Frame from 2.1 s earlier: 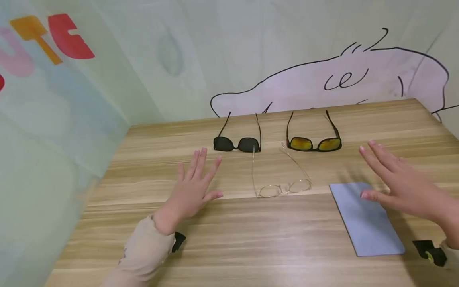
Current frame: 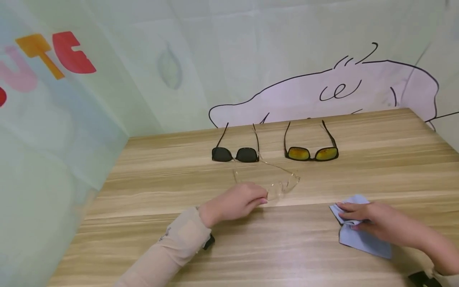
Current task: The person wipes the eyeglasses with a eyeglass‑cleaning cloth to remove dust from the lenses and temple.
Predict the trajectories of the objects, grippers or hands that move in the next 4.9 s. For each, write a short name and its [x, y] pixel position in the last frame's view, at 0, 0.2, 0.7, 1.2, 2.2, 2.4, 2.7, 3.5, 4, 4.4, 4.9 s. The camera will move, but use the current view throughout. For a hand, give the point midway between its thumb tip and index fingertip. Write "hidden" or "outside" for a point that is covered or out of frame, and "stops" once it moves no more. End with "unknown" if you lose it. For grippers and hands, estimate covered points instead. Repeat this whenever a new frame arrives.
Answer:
gold wire-frame eyeglasses: [281, 187] [282, 185] [283, 184] [294, 178] stops
light blue cleaning cloth: [361, 226] [357, 227] [351, 212] [330, 174] [291, 188] [299, 181] [282, 178] [298, 183] [281, 184] [293, 188] [281, 177]
left hand: [256, 202] [255, 200] [258, 190] [258, 182] [255, 183] [257, 186] [259, 182] [257, 186] [258, 182] [258, 183] [264, 186]
right hand: [333, 221] [334, 219] [342, 204] [320, 170] [278, 197] [285, 188] [271, 187] [284, 192] [268, 196] [280, 200] [276, 187]

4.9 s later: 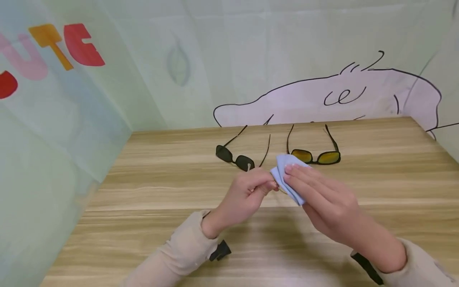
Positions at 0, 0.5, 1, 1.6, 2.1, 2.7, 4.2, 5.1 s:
gold wire-frame eyeglasses: [296, 179] [296, 178] [295, 181] [293, 178] [290, 171] [287, 170] [286, 164] [289, 166]
light blue cleaning cloth: [290, 176] [300, 187] [291, 175] [298, 184] [313, 184] [305, 184] [314, 183] [306, 181]
left hand: [269, 185] [264, 181] [269, 185] [262, 178] [250, 176] [249, 170] [246, 166] [253, 170]
right hand: [283, 186] [287, 200] [283, 185] [284, 197] [301, 192] [295, 194] [308, 190] [297, 194]

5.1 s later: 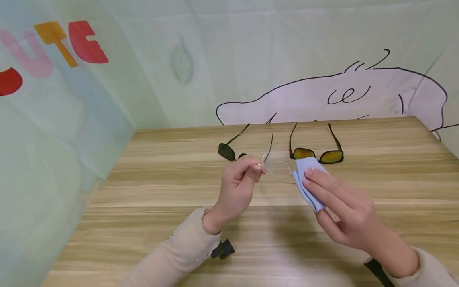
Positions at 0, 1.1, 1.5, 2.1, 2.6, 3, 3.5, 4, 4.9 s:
gold wire-frame eyeglasses: [292, 166] [310, 169] [298, 185] [289, 202] [275, 193] [285, 186] [289, 196] [291, 188] [290, 182]
light blue cleaning cloth: [309, 180] [328, 170] [319, 195] [318, 216] [352, 173] [318, 179] [272, 187] [281, 186] [282, 178]
left hand: [256, 169] [269, 176] [261, 177] [260, 178] [243, 160] [252, 161] [261, 163] [262, 169] [264, 172]
right hand: [300, 193] [320, 178] [305, 189] [296, 198] [354, 160] unknown

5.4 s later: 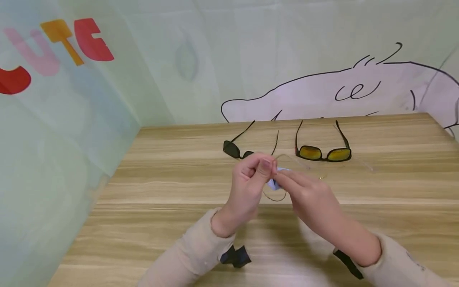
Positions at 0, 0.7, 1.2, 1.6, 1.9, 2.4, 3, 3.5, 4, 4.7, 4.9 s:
gold wire-frame eyeglasses: [293, 183] [288, 191] [287, 191] [284, 192] [277, 178] [274, 179] [274, 181] [276, 177] [279, 177] [273, 177] [269, 175]
light blue cleaning cloth: [278, 179] [273, 191] [274, 190] [276, 184] [291, 175] [291, 181] [288, 182] [295, 177] [299, 176] [295, 184] [304, 182]
left hand: [265, 167] [256, 158] [254, 157] [254, 159] [247, 158] [240, 163] [240, 167] [237, 165] [240, 168] [233, 156] [225, 152]
right hand: [272, 178] [266, 193] [262, 194] [272, 185] [287, 178] [285, 187] [284, 182] [290, 180] [291, 180] [285, 188] [291, 186]

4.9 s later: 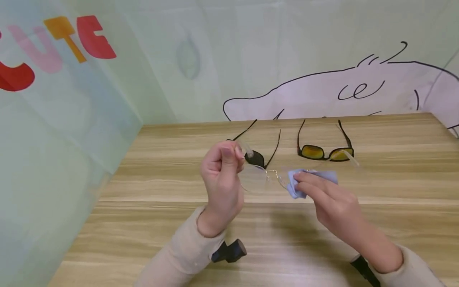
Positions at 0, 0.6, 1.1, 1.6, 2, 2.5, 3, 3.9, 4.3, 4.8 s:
gold wire-frame eyeglasses: [273, 175] [270, 178] [277, 183] [278, 190] [286, 197] [293, 205] [298, 213] [298, 199] [307, 198] [309, 203]
light blue cleaning cloth: [306, 183] [305, 188] [334, 164] [321, 185] [322, 175] [328, 172] [332, 175] [373, 162] [337, 165] [307, 171]
left hand: [228, 152] [231, 153] [236, 144] [243, 144] [256, 155] [265, 164] [269, 167] [276, 170] [289, 171] [296, 173]
right hand: [293, 187] [299, 190] [332, 157] [319, 177] [324, 168] [329, 161] [333, 161] [380, 153] [338, 150] [300, 158]

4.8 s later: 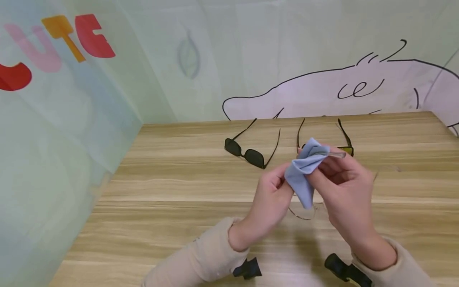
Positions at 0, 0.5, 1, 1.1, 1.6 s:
gold wire-frame eyeglasses: [308, 202] [310, 196] [317, 195] [313, 194] hidden
light blue cleaning cloth: [306, 169] [320, 168] [335, 160] [320, 165] hidden
left hand: [296, 171] [300, 177] stops
right hand: [298, 157] [314, 152] [325, 147] [312, 151] unknown

